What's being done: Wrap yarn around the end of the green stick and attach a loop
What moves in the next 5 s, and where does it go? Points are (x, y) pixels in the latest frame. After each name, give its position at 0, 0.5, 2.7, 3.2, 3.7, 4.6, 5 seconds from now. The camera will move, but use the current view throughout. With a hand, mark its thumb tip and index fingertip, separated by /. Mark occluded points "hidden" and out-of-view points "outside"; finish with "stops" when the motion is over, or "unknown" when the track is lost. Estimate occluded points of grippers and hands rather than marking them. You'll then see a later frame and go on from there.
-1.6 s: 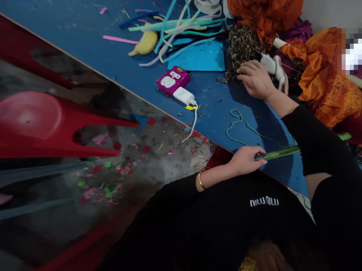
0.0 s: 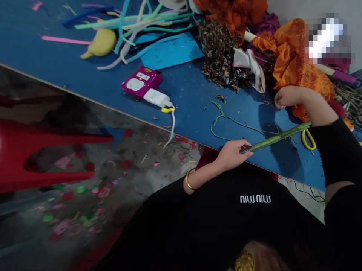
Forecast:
green yarn strand: (225, 117) (225, 117) hidden hidden (290, 159) (259, 158) (257, 165)
left hand: (251, 153)/(251, 150) (251, 153)/(251, 150) (247, 146)/(246, 142) (245, 144)/(245, 140) (250, 148)/(247, 143) (250, 153)/(250, 146) (248, 150)/(248, 145)
right hand: (280, 103)/(277, 107) (240, 95)/(231, 93) unknown

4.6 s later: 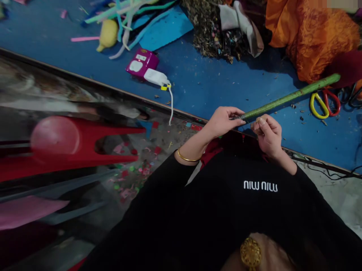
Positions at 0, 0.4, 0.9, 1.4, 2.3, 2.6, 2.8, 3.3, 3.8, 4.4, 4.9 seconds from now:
green yarn-wrapped stick: (287, 99) (287, 99) (287, 100) (287, 102) (272, 109) (288, 103) (288, 104) (292, 100) stops
green yarn strand: (252, 126) (249, 131) (250, 113) (245, 110) (266, 101) (273, 66) (243, 72) (243, 72) (242, 78) (247, 92) (245, 94)
left hand: (245, 123)/(246, 118) (244, 121)/(245, 117) (244, 122)/(243, 118) (242, 125)/(243, 113) (244, 124)/(246, 118) (246, 126)/(246, 123) (247, 127)/(246, 127) (248, 122)/(249, 126) (248, 124)/(248, 124) (250, 130)/(250, 129) (247, 127)/(245, 124)
right hand: (258, 118)/(256, 129) (255, 126)/(250, 137) (228, 82)/(233, 97) (234, 88)/(236, 98) (267, 78)/(278, 93) (298, 25)/(289, 48) (305, 64)/(303, 75) (247, 130)/(249, 116) (259, 143)/(257, 147) (265, 137)/(261, 151) (278, 123)/(262, 137)

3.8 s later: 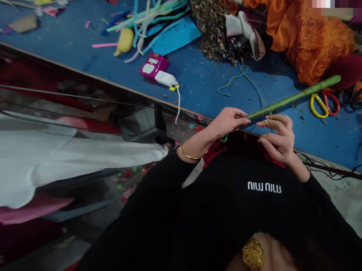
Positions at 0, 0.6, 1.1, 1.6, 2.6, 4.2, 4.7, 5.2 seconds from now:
green yarn-wrapped stick: (290, 100) (293, 99) (291, 100) (290, 100) (291, 103) (291, 100) (287, 86) (290, 84)
green yarn strand: (246, 75) (250, 87) (248, 88) (235, 91) (229, 91) (226, 82) (237, 105) (243, 104)
left hand: (251, 122)/(250, 122) (252, 127)/(252, 127) (249, 124)/(248, 122) (247, 123)/(249, 120) (249, 126)/(250, 117) (247, 123)/(249, 119) (244, 94)/(245, 90) (246, 96)/(244, 100)
right hand: (260, 139)/(259, 143) (267, 132)/(262, 147) (278, 117)/(264, 132) (235, 75)/(233, 97) (227, 86)/(232, 98) unknown

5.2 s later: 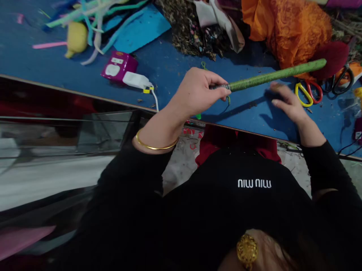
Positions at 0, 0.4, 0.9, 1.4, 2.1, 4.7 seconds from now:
green yarn-wrapped stick: (271, 76) (272, 77) (272, 79) (273, 81) (273, 85) (273, 90)
green yarn strand: (227, 102) (227, 102) (208, 71) (206, 73) (232, 117) (258, 97)
left hand: (228, 93)/(227, 97) (228, 93)/(227, 96) (228, 95)/(226, 99) (229, 99)/(228, 103) (232, 110)/(232, 106) (233, 117)/(234, 114)
right hand: (272, 108)/(266, 95) (258, 99)/(257, 87) (273, 112)/(267, 100) (226, 109)/(226, 99) (244, 111)/(242, 124) (267, 102)/(264, 108)

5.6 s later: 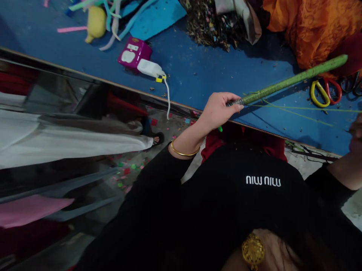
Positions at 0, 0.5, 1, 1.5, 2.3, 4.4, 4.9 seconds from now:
green yarn strand: (294, 109) (289, 115) (291, 115) (284, 111) (259, 114) hidden (272, 91)
left hand: (242, 106)/(242, 105) (243, 107)/(246, 104) (244, 108)/(245, 106) (246, 109)/(243, 105) (243, 110)/(243, 108) (245, 115)/(247, 111) (245, 109)/(247, 108)
right hand: outside/(356, 133) (243, 115)/(245, 103) (270, 114)/(257, 124) (261, 113)/(257, 128) (252, 82)/(243, 97) unknown

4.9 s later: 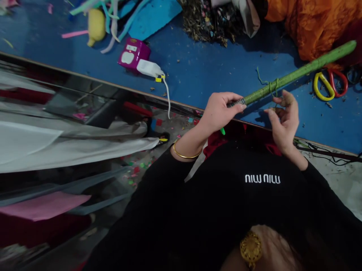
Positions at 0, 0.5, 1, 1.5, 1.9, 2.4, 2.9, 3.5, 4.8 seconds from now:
green yarn strand: (271, 86) (271, 87) (275, 58) (270, 68) (255, 87) (255, 86) (253, 89) (252, 90) (255, 94)
left hand: (244, 106)/(246, 104) (244, 105)/(244, 104) (244, 106)/(245, 106) (244, 105)/(246, 103) (243, 105)/(246, 103) (243, 104)/(245, 103) (246, 110)/(246, 102) (244, 109)/(243, 104) (243, 113)/(245, 105)

